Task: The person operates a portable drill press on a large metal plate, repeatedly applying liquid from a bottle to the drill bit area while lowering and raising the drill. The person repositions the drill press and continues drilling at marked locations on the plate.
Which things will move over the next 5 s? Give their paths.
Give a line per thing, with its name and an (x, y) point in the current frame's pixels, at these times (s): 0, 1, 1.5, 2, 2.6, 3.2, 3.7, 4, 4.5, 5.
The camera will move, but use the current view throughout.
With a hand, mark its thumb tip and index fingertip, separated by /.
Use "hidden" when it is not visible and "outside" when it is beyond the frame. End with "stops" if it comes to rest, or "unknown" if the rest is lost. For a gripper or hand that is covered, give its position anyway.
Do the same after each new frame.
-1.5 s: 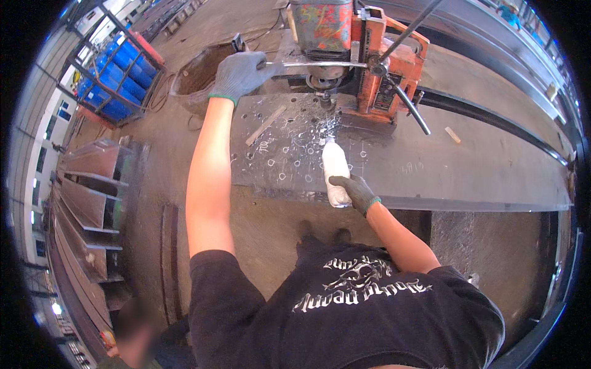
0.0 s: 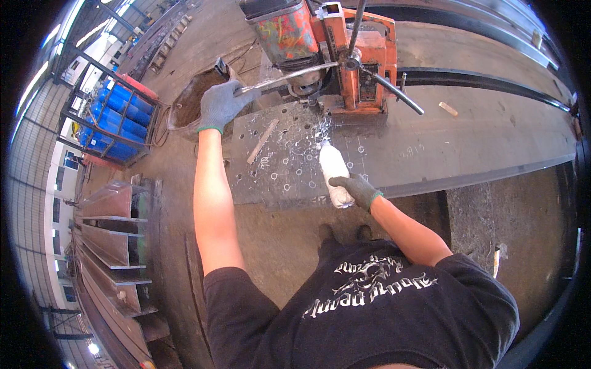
left hand: (259, 94)/(240, 95) (260, 95)/(240, 97) (260, 96)/(241, 95) (260, 97)/(241, 97) (258, 73)/(227, 72) (255, 63)/(225, 63) (261, 91)/(243, 95) stops
right hand: (332, 181)/(334, 182) (330, 182)/(333, 181) (329, 182)/(332, 181) (328, 182)/(332, 176) (329, 182)/(332, 181) (324, 176)/(326, 174) (323, 175)/(327, 172) (322, 177)/(325, 177) stops

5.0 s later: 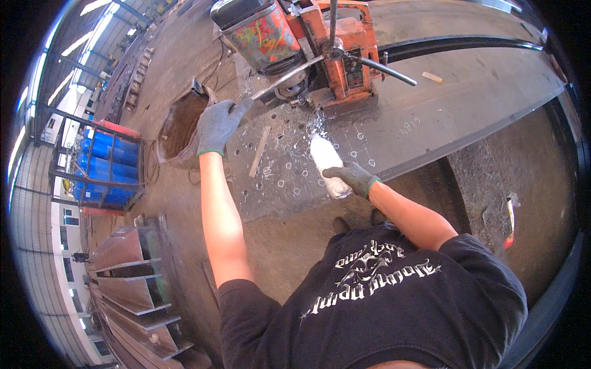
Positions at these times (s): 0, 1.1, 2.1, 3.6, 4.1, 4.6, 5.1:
white plastic bottle: (329, 165) (330, 162) (326, 164) (314, 168) (314, 167) (352, 149) (486, 132)
left hand: (251, 103)/(231, 115) (249, 103)/(234, 116) (255, 104)/(241, 114) (260, 102)/(247, 111) (262, 103)/(249, 112) (246, 52)/(227, 55) (482, 33)/(470, 27)
right hand: (326, 174)/(330, 172) (321, 174)/(326, 172) (326, 172)/(329, 169) (328, 167)/(330, 170) (326, 167)/(329, 167) (357, 175)/(362, 154) (473, 129)/(488, 131)

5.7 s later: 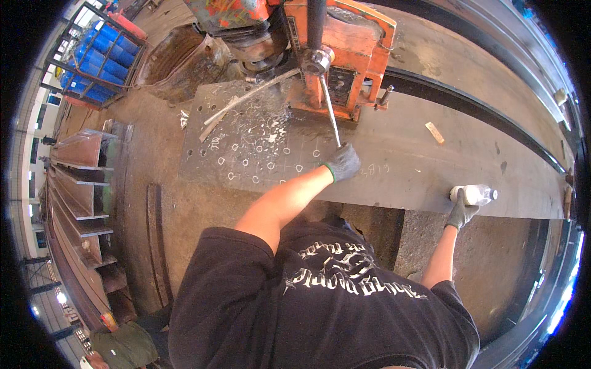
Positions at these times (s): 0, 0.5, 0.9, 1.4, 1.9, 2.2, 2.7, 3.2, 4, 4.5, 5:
orange portable drill press: (305, 51) (313, 50) (319, 43) (324, 50) (314, 56) (314, 59) (318, 54) (328, 72) (369, 72) (382, 71) (383, 78)
long flat metal strip: (218, 118) (218, 118) (218, 118) (218, 118) (218, 118) (218, 118) (218, 118) (218, 118) (215, 120) (224, 123) (263, 101)
left hand: (349, 164)/(346, 163) (358, 162)/(354, 161) (361, 159)/(358, 158) (342, 170)/(344, 164) outside outside outside outside (209, 126)/(204, 125) (220, 140)/(219, 135) (252, 110)/(250, 110)
right hand: (461, 188)/(476, 192) (406, 65)/(391, 58) (370, 42)/(354, 38) (359, 152)/(367, 144) (384, 145)/(394, 152) (376, 153)/(385, 163) (400, 124)/(408, 130) (373, 164)/(379, 172) (381, 153)/(386, 160) (384, 155)/(387, 164) (385, 157)/(387, 166)

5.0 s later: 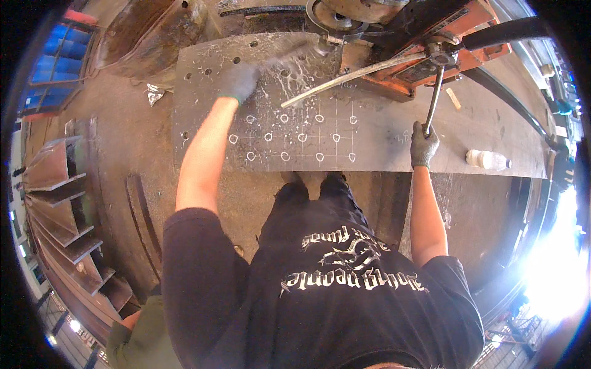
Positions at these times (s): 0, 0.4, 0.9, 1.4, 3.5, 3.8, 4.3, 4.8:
orange portable drill press: (416, 42) (416, 44) (418, 49) (416, 44) (392, 48) (412, 58) (405, 67) (410, 77)
long flat metal strip: (280, 59) (263, 55) (267, 54) (271, 53) (259, 100) stops
left hand: (259, 69)/(253, 70) (240, 69)/(236, 66) (279, 28)/(287, 23) (267, 77)/(259, 76) (241, 13)/(229, 11) outside (460, 25)/(434, 13) (447, 40)/(421, 30)
right hand: (416, 122)/(417, 130) (416, 123)/(417, 132) (418, 126)/(417, 135) (416, 122)/(416, 129) (411, 121)/(414, 126) (447, 108)/(451, 108) (478, 101)/(481, 102) (504, 105)/(515, 106)

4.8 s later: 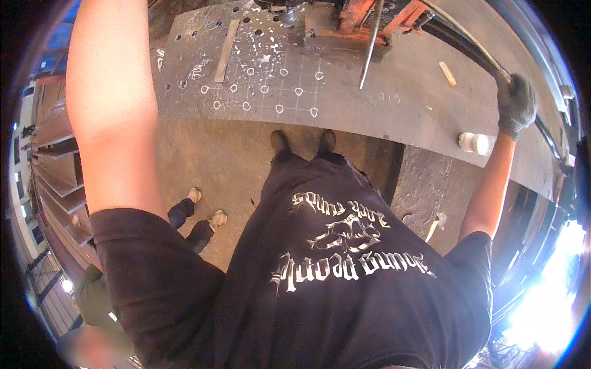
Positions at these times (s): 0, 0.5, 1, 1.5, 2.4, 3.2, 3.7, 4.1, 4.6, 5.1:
orange portable drill press: (358, 17) (363, 14) (364, 26) (371, 21) outside outside outside outside outside (375, 4)
right hand: (498, 71)/(512, 74) (405, 63)/(405, 68) (443, 59)/(448, 58) (436, 53)/(443, 56) (436, 13)/(436, 10) (439, 75)/(438, 81) (456, 70)/(460, 73) (467, 64)/(471, 68) (477, 62)/(484, 67) (485, 59)/(496, 63)

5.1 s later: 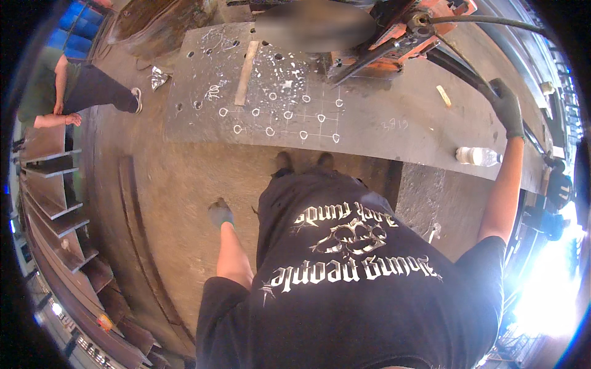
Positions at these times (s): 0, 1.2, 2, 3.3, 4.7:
orange portable drill press: (388, 35) (378, 45) (370, 47) (378, 50) (371, 48)
left hand: (223, 201)/(213, 199) (285, 64)/(264, 53) (220, 80)/(205, 78) (217, 188)/(215, 193) (228, 15)/(260, 5)
right hand: (482, 85)/(490, 87) (326, 73)/(323, 97) (461, 85)/(463, 78) (498, 80)/(503, 75) (379, 83)/(375, 94)

